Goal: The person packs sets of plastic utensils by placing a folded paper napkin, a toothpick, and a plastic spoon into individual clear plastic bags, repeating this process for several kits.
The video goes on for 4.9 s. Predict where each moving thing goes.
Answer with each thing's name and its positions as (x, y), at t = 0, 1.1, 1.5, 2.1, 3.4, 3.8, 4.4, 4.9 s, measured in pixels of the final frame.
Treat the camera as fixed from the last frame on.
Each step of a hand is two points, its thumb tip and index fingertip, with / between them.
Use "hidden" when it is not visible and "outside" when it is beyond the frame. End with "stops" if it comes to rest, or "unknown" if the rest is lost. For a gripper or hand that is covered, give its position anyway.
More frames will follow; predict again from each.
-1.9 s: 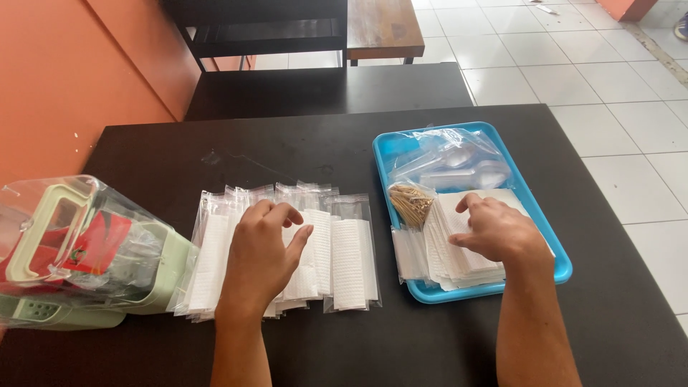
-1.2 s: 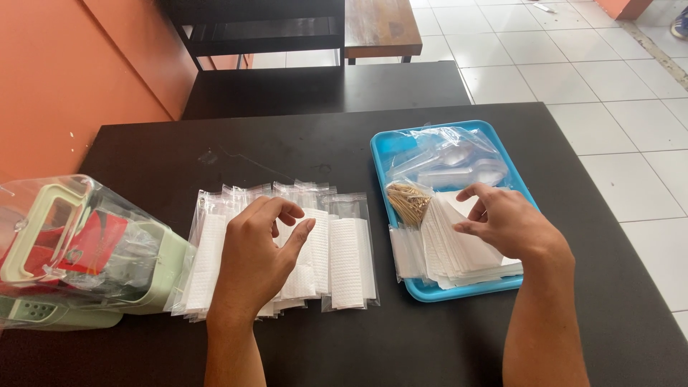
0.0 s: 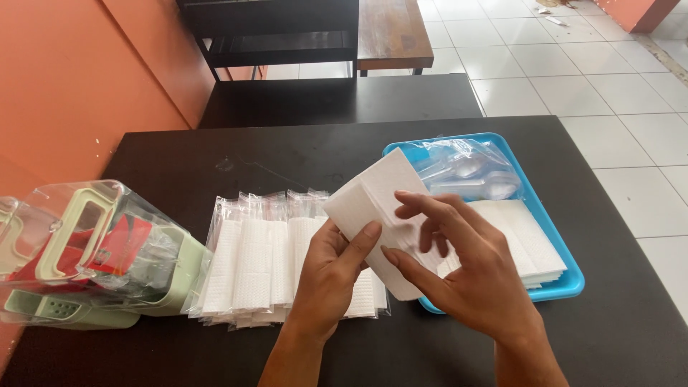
white paper napkin: (382, 220) (390, 223) (401, 246) (414, 241) (521, 217) (494, 260) (484, 279) (478, 285)
left hand: (376, 224)/(382, 204) (328, 219)/(325, 199) (335, 230)/(348, 222) (366, 242)/(362, 237) (430, 272)/(412, 275) (433, 264)/(418, 278) (426, 259)/(425, 268) (421, 254)/(423, 262)
right hand: (389, 253)/(398, 197) (420, 247)/(437, 194) (460, 242)/(452, 222) (452, 238)/(466, 209) (504, 187)/(528, 154) (464, 234)/(447, 188) (470, 245)/(429, 240) (460, 254)/(420, 249)

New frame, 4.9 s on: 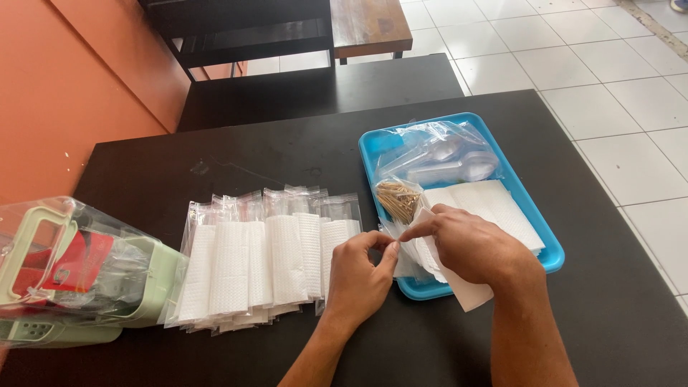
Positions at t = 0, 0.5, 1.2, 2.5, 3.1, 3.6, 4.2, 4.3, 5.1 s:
white paper napkin: (456, 269) (449, 267) (420, 281) (433, 318) (435, 342) (447, 257) (381, 226) (379, 239) (493, 167)
clear plastic bag: (402, 245) (354, 207) (296, 189) (338, 254) (335, 302) (322, 246) (346, 238) (350, 243) (343, 240)
left hand: (397, 243)/(400, 250) (335, 213)/(344, 213) (279, 239)/(276, 246) (286, 245)/(338, 247) (345, 317)/(356, 285) (302, 213)/(295, 215) (335, 221)/(334, 212) (343, 224)/(342, 217) (330, 219)/(329, 209)
right hand: (436, 239)/(397, 237) (425, 231)/(396, 217) (380, 251)/(367, 168) (392, 289)/(358, 259) (390, 330)/(359, 315) (436, 232)/(440, 174) (404, 222)/(376, 211) (373, 246)/(365, 227) (478, 203)/(508, 166)

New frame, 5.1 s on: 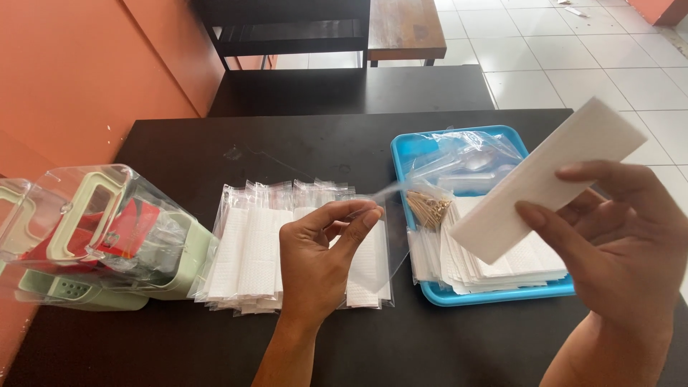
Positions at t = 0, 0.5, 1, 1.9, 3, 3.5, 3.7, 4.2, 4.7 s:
white paper napkin: (548, 181) (534, 174) (521, 166) (459, 186) (410, 247) (391, 256) (391, 269) (381, 266) (344, 251)
clear plastic bag: (385, 236) (403, 249) (400, 250) (384, 272) (399, 249) (402, 247) (404, 255) (394, 243) (359, 235)
left hand: (377, 214)/(376, 205) (414, 241)/(410, 235) (410, 238)/(415, 229) (395, 233)/(395, 221) (396, 235)/(400, 226) (403, 242)/(404, 232) (411, 247)/(413, 236) (395, 240)/(383, 233) (349, 228)/(349, 223)
right hand: (528, 215)/(565, 181) (468, 233)/(518, 195) (469, 226)/(502, 187) (447, 267)/(465, 196) (425, 262)/(447, 216) (407, 280)/(413, 246) (405, 288)/(409, 261) (443, 234)/(451, 206) (446, 174)/(437, 200)

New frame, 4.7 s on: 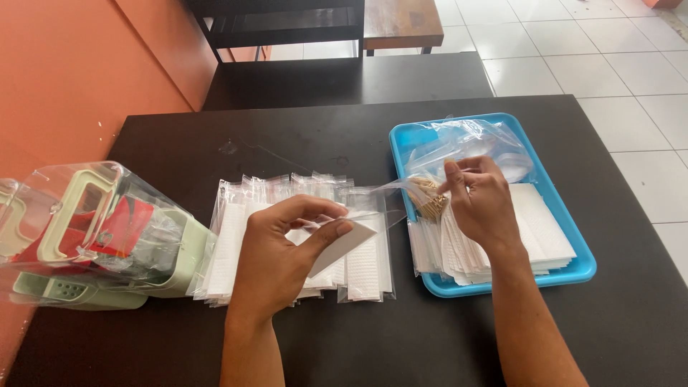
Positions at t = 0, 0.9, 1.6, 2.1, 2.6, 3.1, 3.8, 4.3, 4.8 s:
white paper napkin: (342, 245) (350, 250) (351, 247) (371, 256) (376, 254) (360, 248) (324, 232) (326, 233) (333, 235)
clear plastic bag: (357, 228) (365, 232) (366, 228) (380, 241) (385, 239) (369, 231) (333, 205) (335, 207) (346, 207)
wooden toothpick: hidden hidden (478, 162) (462, 186) (431, 205) hidden hidden hidden hidden
left hand: (347, 221)/(347, 216) (361, 230)/(359, 223) (359, 224)/(358, 219) (381, 232)/(380, 225) (383, 232)/(383, 223) (368, 222)/(363, 215) (327, 204)/(319, 205) (328, 205)/(319, 205) (337, 206)/(329, 208)
right hand: (445, 164)/(437, 190) (429, 207)/(432, 182) (464, 176)/(502, 113) (459, 196)/(486, 160) (440, 205)/(468, 189) (509, 211)/(454, 175) (414, 164)/(412, 155) (422, 171)/(414, 160) (419, 106)/(428, 104)

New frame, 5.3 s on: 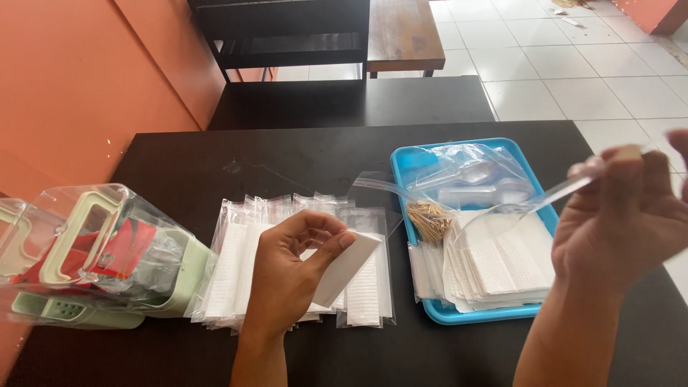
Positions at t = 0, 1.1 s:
white paper napkin: (344, 267) (362, 265)
clear plastic bag: (357, 239) (375, 249)
clear plastic spoon: (548, 198) (414, 231)
left hand: (352, 235)/(345, 238) (370, 247)/(367, 237)
right hand: (618, 142)/(666, 136) (429, 253)/(478, 208)

